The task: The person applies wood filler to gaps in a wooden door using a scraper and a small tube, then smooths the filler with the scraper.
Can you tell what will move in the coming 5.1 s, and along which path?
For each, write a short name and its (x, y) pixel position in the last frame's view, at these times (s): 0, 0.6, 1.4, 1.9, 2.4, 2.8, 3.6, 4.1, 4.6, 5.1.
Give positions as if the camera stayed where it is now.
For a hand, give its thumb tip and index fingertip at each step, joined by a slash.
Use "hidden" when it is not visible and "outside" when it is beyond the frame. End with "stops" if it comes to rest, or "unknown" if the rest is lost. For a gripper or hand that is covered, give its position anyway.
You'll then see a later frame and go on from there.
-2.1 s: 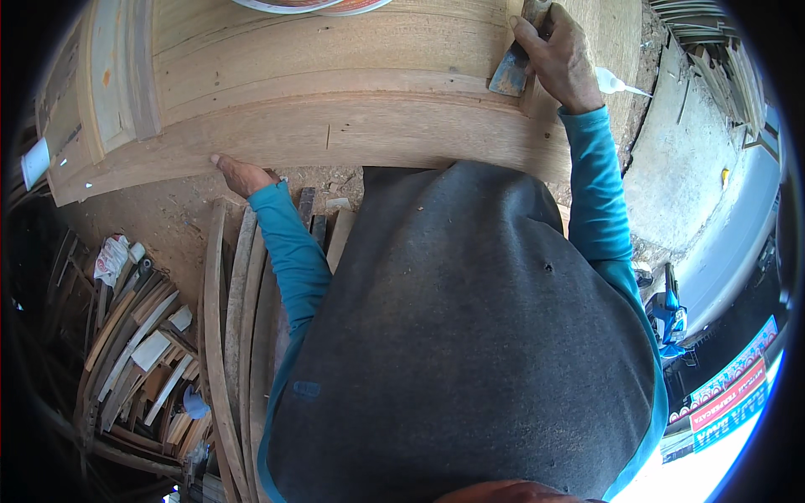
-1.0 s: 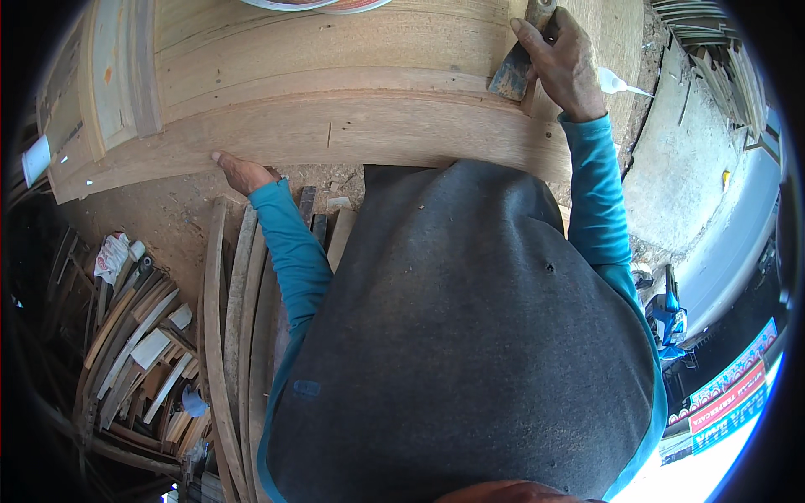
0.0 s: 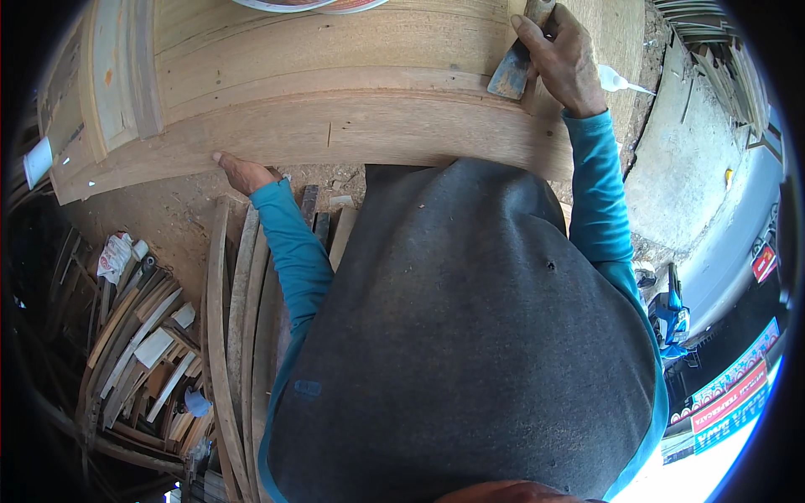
metal scraper with wooden handle: (525, 45) (527, 45) (547, 36) (527, 38) (564, 51) (596, 96) (559, 124) (540, 127) (526, 122) (534, 122)
left hand: (211, 156)/(229, 145) (212, 154)/(230, 145) (212, 154)/(230, 146) (212, 155)/(230, 147) (212, 156)/(227, 146) (219, 156)/(231, 131) (241, 148)/(254, 124) (245, 151)/(257, 129) (250, 154)/(261, 134) (246, 152)/(267, 134)
right hand: (518, 21)/(541, 30) (522, 22)/(545, 33) (551, 3)/(573, 21) (528, 15)/(553, 26) (552, 33)/(564, 43) (589, 84)/(600, 90) (551, 111)/(559, 119) (528, 115)/(543, 120) (516, 115)/(534, 112) (529, 116)/(540, 119)

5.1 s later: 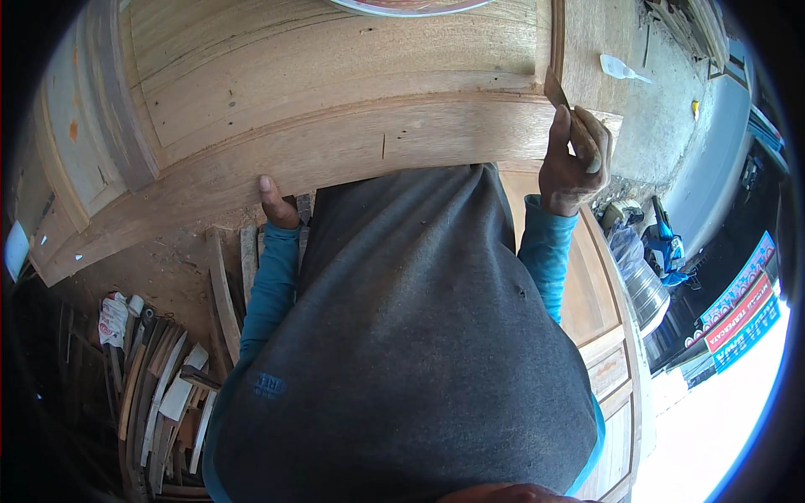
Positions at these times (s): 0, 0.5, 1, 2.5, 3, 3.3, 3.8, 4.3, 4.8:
metal scraper with wooden handle: (570, 116) (607, 95) (580, 58) (552, 40) (556, 42) (557, 40) (551, 40) (558, 46) (570, 43)
left hand: (257, 179)/(271, 154) (252, 180)/(258, 153) (248, 181)/(244, 154) unknown
right hand: (565, 110)/(575, 113) (614, 93)/(612, 91) (587, 47)/(579, 48) (553, 24)/(550, 27) (554, 22)/(559, 28) (555, 24)/(560, 29) (551, 24)/(551, 27) (561, 24)/(569, 36) (575, 23)/(584, 31)

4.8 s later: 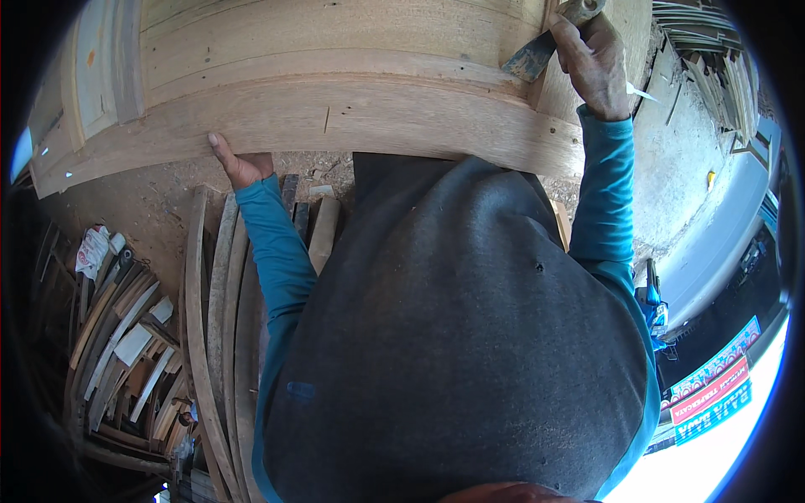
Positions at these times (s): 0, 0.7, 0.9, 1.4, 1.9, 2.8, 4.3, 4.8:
metal scraper with wooden handle: (553, 38) (543, 35) (544, 33) (549, 34) (535, 35) (534, 37) (550, 36) (565, 151)
right hand: (558, 13)/(574, 29) (547, 16)/(558, 27) (541, 11)/(543, 17) (545, 20)/(545, 17) (528, 17)/(528, 13) (530, 21)/(526, 12) (552, 17)/(563, 27) (564, 162)/(572, 159)

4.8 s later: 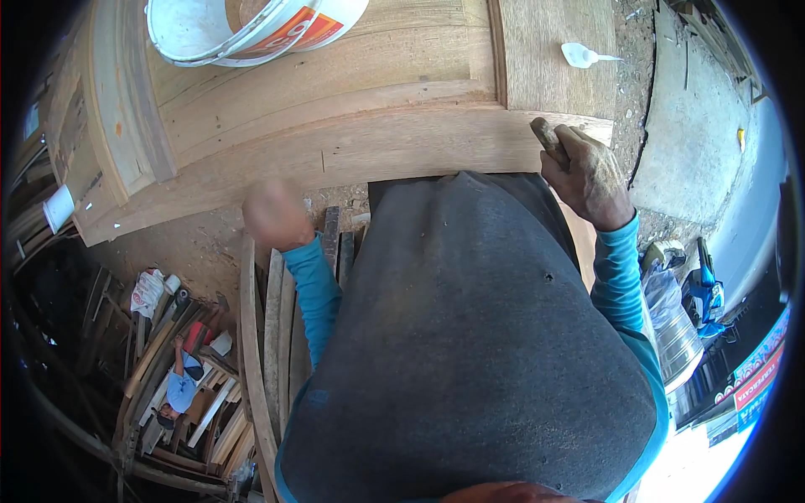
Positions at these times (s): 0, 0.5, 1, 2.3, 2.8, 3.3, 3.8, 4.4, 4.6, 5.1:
left hand: (279, 184)/(266, 186) (444, 147)/(454, 90) (455, 143)/(474, 84) (460, 148)/(482, 88) (461, 149)/(487, 93) (443, 147)/(477, 98) (437, 145)/(479, 98) (448, 146)/(484, 91) (452, 147)/(485, 91) (456, 141)/(486, 89)
right hand: (552, 154)/(560, 148) (550, 143)/(564, 127) (540, 138)/(557, 124) stops

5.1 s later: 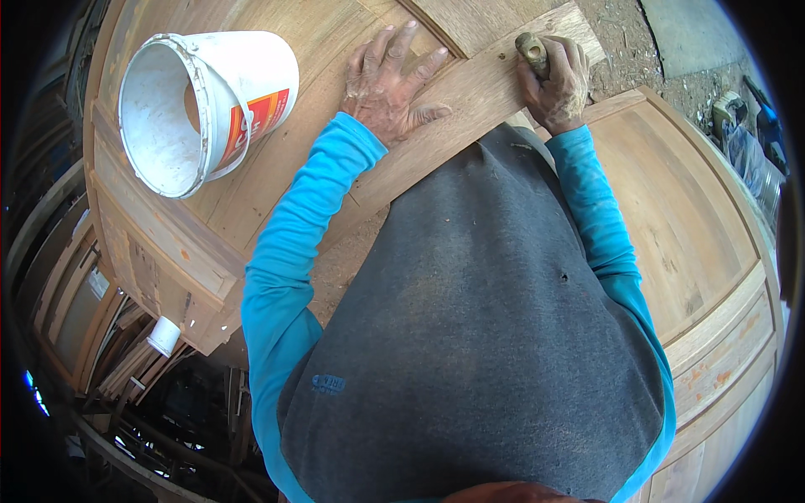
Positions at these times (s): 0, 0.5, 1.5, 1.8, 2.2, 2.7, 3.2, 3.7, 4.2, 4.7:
left hand: (450, 115)/(442, 54) (450, 125)/(448, 62) (451, 115)/(451, 58) (445, 112)/(439, 52) (442, 111)/(445, 61) (442, 111)/(444, 58) (443, 117)/(444, 59) (443, 121)/(439, 57) (439, 126)/(449, 59) (440, 134)/(452, 61)

